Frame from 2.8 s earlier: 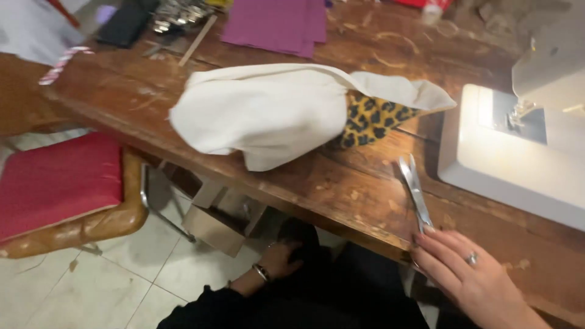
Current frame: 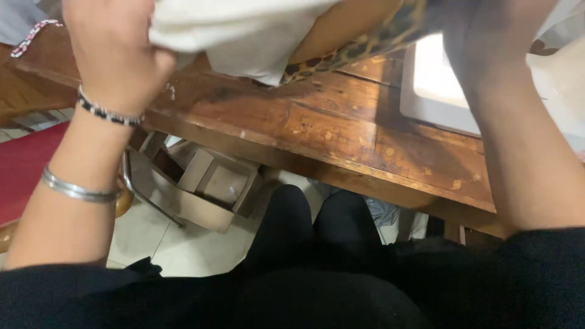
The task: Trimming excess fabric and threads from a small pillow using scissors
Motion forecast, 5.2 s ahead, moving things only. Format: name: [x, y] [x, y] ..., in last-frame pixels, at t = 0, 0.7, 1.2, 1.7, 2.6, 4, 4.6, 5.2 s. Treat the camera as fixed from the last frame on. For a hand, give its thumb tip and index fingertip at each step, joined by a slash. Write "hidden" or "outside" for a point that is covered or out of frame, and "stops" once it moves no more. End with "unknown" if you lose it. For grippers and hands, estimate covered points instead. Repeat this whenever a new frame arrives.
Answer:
white, tan and leopard-print fabric pillow cover: [283, 37] [299, 130] [305, 105] [313, 104] [309, 109] [226, 221] [234, 221] [267, 226]
left hand: [167, 48]/[166, 34] [300, 102]/[280, 59] [313, 56]/[306, 28] [293, 53]/[264, 20] [290, 51]/[294, 53] [163, 210]/[197, 191] [164, 213]/[202, 189] [211, 227]/[221, 219]
right hand: [466, 4]/[442, 17] [338, 98]/[348, 66] unknown

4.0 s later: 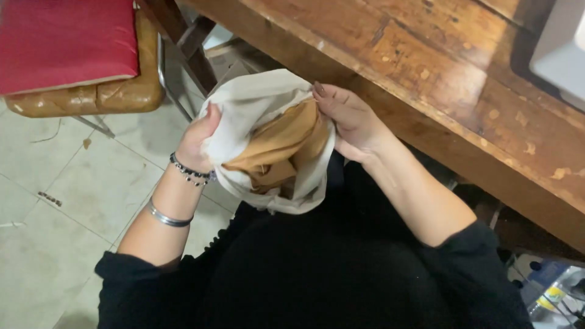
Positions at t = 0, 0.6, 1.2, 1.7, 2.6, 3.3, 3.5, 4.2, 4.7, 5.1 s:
white, tan and leopard-print fabric pillow cover: [271, 142] [275, 142] [305, 156] [316, 155] [331, 140] [357, 177] [344, 193] [337, 170] [349, 161] [352, 162]
left hand: [215, 110]/[252, 99] [210, 115]/[254, 99] [249, 144]/[260, 138] [263, 195]/[270, 136] [300, 122]/[318, 100] [308, 193]/[312, 189] [321, 197]/[339, 203] [379, 210]/[371, 184] [369, 183]/[371, 174] [367, 199]/[367, 176]
right hand: [314, 92]/[300, 104] [330, 144]/[330, 139] [374, 143]/[360, 139] [370, 131]/[363, 126] [371, 162]/[371, 145] [416, 164]/[410, 162] [372, 157]/[369, 156] [380, 174]/[379, 172] [401, 167]/[382, 164] [399, 163]/[396, 158]

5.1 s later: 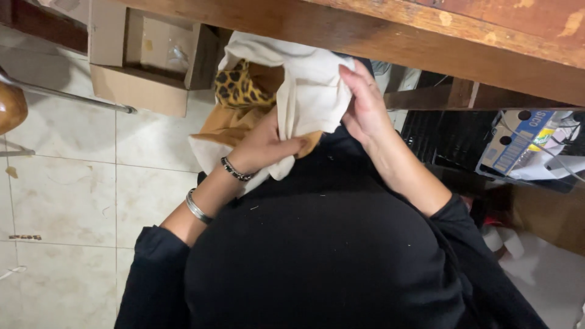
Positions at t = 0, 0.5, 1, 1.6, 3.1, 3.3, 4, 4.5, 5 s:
white, tan and leopard-print fabric pillow cover: [279, 96] [290, 96] [290, 101] [303, 103] [318, 138] [324, 148] [319, 146] [323, 153] [327, 154]
left hand: [312, 142]/[306, 107] [307, 126]/[301, 123] [330, 167]/[339, 136] [284, 104]/[285, 107] [315, 178]/[307, 177] [326, 194]/[330, 182] [335, 194]/[339, 188] [347, 207]/[346, 190] [349, 214]/[352, 177]
right hand: [340, 71]/[335, 64] [363, 59]/[351, 71] [377, 85]/[372, 93] [388, 78]/[387, 85] [392, 152]/[386, 144] [384, 186]/[385, 165] [405, 164]/[404, 158] [376, 196]/[382, 184] [382, 225]/[395, 197]

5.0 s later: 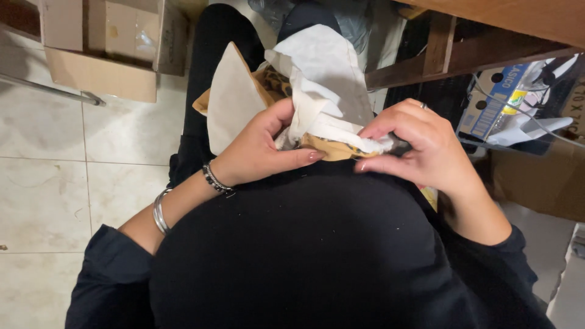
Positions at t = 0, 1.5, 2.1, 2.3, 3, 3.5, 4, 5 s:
white, tan and leopard-print fabric pillow cover: [292, 93] [286, 94] [291, 91] [287, 93] [289, 98] [290, 110] [212, 90] [261, 79]
left hand: [320, 156]/[321, 118] [302, 109]/[304, 123] [308, 122]/[318, 122] [312, 148]/[305, 141] [305, 140]/[302, 133] [289, 124]/[290, 118] [231, 107]/[234, 95] [258, 115]/[258, 101]
right hand: [356, 169]/[368, 137] [318, 127]/[315, 103] [313, 101]/[317, 89] [305, 102]/[311, 83] [340, 131]/[333, 125] [261, 85]/[254, 63] unknown

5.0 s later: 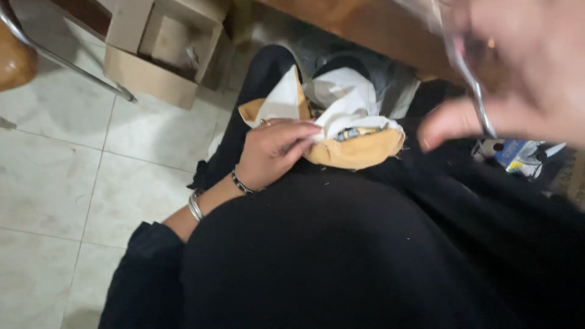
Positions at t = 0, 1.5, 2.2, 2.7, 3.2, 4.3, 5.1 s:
white, tan and leopard-print fabric pillow cover: [324, 114] [331, 129] [327, 127] [325, 118] [328, 120] [330, 121] [341, 122]
silver metal scissors: [457, 55] [401, 176] [387, 154] [346, 141] [364, 126] [365, 127] [405, 176]
left hand: [314, 142]/[319, 131] [335, 154]/[337, 156] [339, 170]/[333, 149] [349, 156]/[339, 131] [351, 157]/[337, 139] [355, 152]/[351, 151] [351, 144]/[349, 145]
right hand: [431, 157]/[450, 75] [416, 213]/[431, 191] [387, 178]/[384, 157] [350, 149]/[359, 144] [361, 144]/[370, 137] [367, 153]/[377, 148] [416, 216]/[436, 198]

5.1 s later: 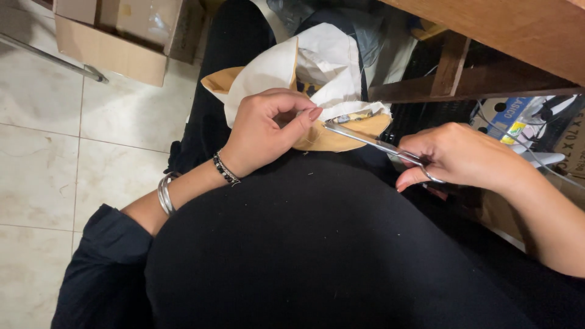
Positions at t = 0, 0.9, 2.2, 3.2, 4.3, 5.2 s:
silver metal scissors: [384, 147] [384, 146] [329, 104] [388, 148] [382, 148] [326, 116]
left hand: [318, 113]/[317, 114] [318, 115]/[318, 116] [325, 147]/[313, 113] [319, 122]/[321, 122] [318, 121]/[319, 123] [324, 141]/[321, 113]
right hand: [400, 191]/[422, 170] [399, 186]/[422, 168] [331, 121]/[356, 121] [414, 195]/[437, 171] [405, 189]/[425, 169] [341, 135]/[337, 115]

